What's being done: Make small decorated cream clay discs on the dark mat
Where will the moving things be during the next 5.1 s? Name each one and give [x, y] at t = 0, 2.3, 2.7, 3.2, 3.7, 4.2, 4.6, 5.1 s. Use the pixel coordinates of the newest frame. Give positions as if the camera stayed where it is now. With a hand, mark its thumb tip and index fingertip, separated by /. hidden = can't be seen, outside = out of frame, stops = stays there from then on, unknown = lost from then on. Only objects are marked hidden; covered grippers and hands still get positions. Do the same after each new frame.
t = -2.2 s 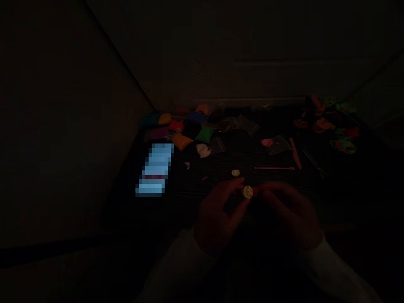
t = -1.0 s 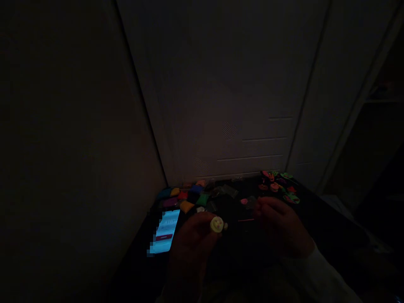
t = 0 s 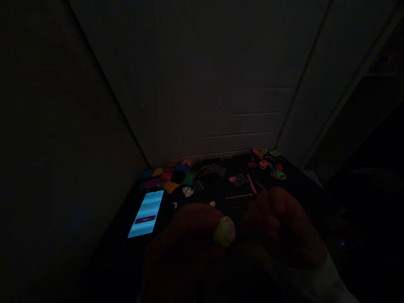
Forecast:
decorated cream clay disc: [224, 231] hidden hidden [219, 228] [210, 215] [220, 213] stops
left hand: [218, 240]/[216, 224] [238, 263]/[225, 236] [237, 246]/[232, 225] [234, 249]/[228, 223] [219, 219]/[214, 206] [221, 217]/[218, 205] stops
right hand: [285, 208]/[280, 216] [260, 252]/[249, 232] [266, 244]/[249, 227] [265, 244]/[246, 232] [269, 234]/[261, 215] [234, 226]/[234, 205] [233, 225]/[232, 202] [235, 222]/[234, 214]

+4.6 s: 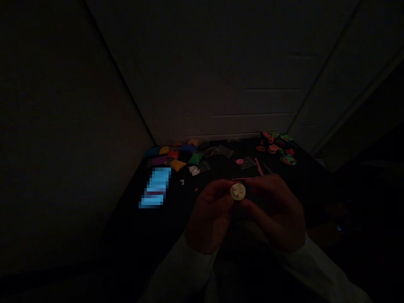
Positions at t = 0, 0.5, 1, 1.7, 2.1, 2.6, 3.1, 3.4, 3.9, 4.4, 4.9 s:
decorated cream clay disc: [238, 191] [237, 190] [236, 191] [225, 194] stops
small pink clay bit: [196, 190] [196, 190] [196, 190] [201, 189] [203, 189] [224, 198] stops
left hand: [233, 196]/[231, 185] [232, 195]/[230, 185] [233, 196]/[231, 187] [198, 192]/[198, 187] [204, 191]/[205, 188] [222, 200]/[222, 198] [222, 202]/[222, 199] stops
right hand: [243, 203]/[244, 182] [244, 201]/[245, 193] [240, 202]/[242, 185] [227, 198]/[225, 186] [229, 197]/[227, 188] [228, 200]/[225, 195] [227, 203]/[225, 199] [230, 202]/[229, 201] [230, 202]/[228, 201] [228, 204]/[227, 203] [233, 198]/[231, 200]

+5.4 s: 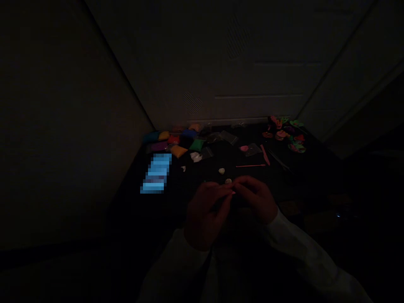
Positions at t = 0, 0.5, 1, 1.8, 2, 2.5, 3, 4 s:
decorated cream clay disc: [229, 181] [229, 181] [229, 181] [229, 181] [229, 181] [232, 180] [239, 180] hidden
small pink clay bit: [234, 193] [219, 184] [209, 180] [193, 174] stops
left hand: [229, 198]/[234, 192] [216, 187]/[216, 182] [194, 176]/[195, 175] [224, 189]/[222, 180] [227, 190]/[226, 174] [230, 184]/[231, 172] [237, 187]/[233, 170] [248, 212]/[233, 176]
right hand: [234, 186]/[232, 186] [236, 185]/[236, 184] [248, 178]/[249, 184] [255, 178]/[255, 176] [264, 176]/[264, 178] [259, 177]/[258, 179] [251, 186]/[249, 184] [287, 198]/[293, 191]

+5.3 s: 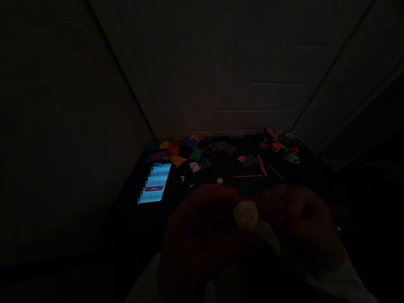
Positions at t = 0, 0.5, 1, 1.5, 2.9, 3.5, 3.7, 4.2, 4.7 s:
decorated cream clay disc: [246, 215] [250, 220] [255, 222] [255, 218] [245, 206] [246, 207] [246, 207] [230, 188] [235, 193]
left hand: [248, 231]/[235, 197] [252, 236]/[239, 204] [258, 240]/[248, 205] [254, 226]/[253, 208] [247, 220]/[232, 195] [248, 222]/[234, 197] [249, 223]/[234, 197] [233, 197]/[223, 184] [231, 201]/[225, 185]
right hand: [287, 228]/[291, 221] [275, 230]/[273, 217] [269, 233]/[265, 216] [272, 222]/[268, 206] [258, 219]/[257, 195] [257, 213]/[255, 206] [257, 212]/[255, 206] [245, 195]/[243, 184] [239, 200]/[237, 191]

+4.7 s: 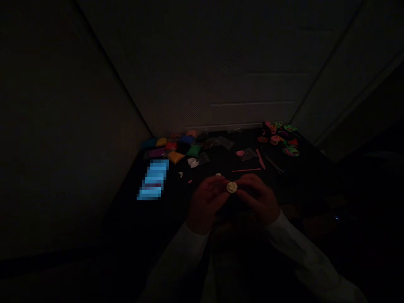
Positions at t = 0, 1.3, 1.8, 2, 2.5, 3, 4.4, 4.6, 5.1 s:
decorated cream clay disc: [232, 187] [234, 198] [233, 200] [234, 202] [236, 202] [237, 205] [233, 197] stops
left hand: [229, 194]/[222, 180] [231, 205]/[222, 184] [229, 206]/[222, 184] [231, 208]/[224, 186] [232, 209]/[225, 186] [235, 212]/[229, 188] [229, 199]/[226, 183] [232, 203]/[227, 183] [235, 206]/[227, 186]
right hand: [236, 193]/[234, 185] [247, 210]/[240, 197] [256, 210]/[250, 196] [253, 211]/[245, 199] [256, 216]/[245, 204] [256, 216]/[244, 204] [244, 202]/[240, 193] [244, 204]/[241, 197] [244, 205]/[242, 198]

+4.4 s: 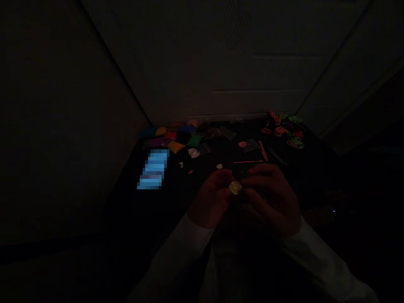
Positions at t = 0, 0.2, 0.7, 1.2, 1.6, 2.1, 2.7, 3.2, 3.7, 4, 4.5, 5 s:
decorated cream clay disc: [235, 188] [236, 189] [238, 189] [238, 188] [239, 188] [239, 188] [229, 180] [230, 180] [231, 184] stops
left hand: [231, 190]/[228, 173] [235, 194]/[229, 173] [238, 197]/[231, 176] [237, 197]/[229, 176] [237, 197]/[229, 175] [237, 196]/[229, 175] [224, 182]/[222, 169] [226, 182]/[224, 166] stops
right hand: [248, 193]/[244, 183] [247, 195]/[245, 187] [248, 196]/[246, 189] [249, 198]/[247, 190] [251, 199]/[245, 190] [253, 198]/[247, 189] [261, 188]/[256, 180] [234, 191]/[237, 175] [245, 190]/[243, 181] stops

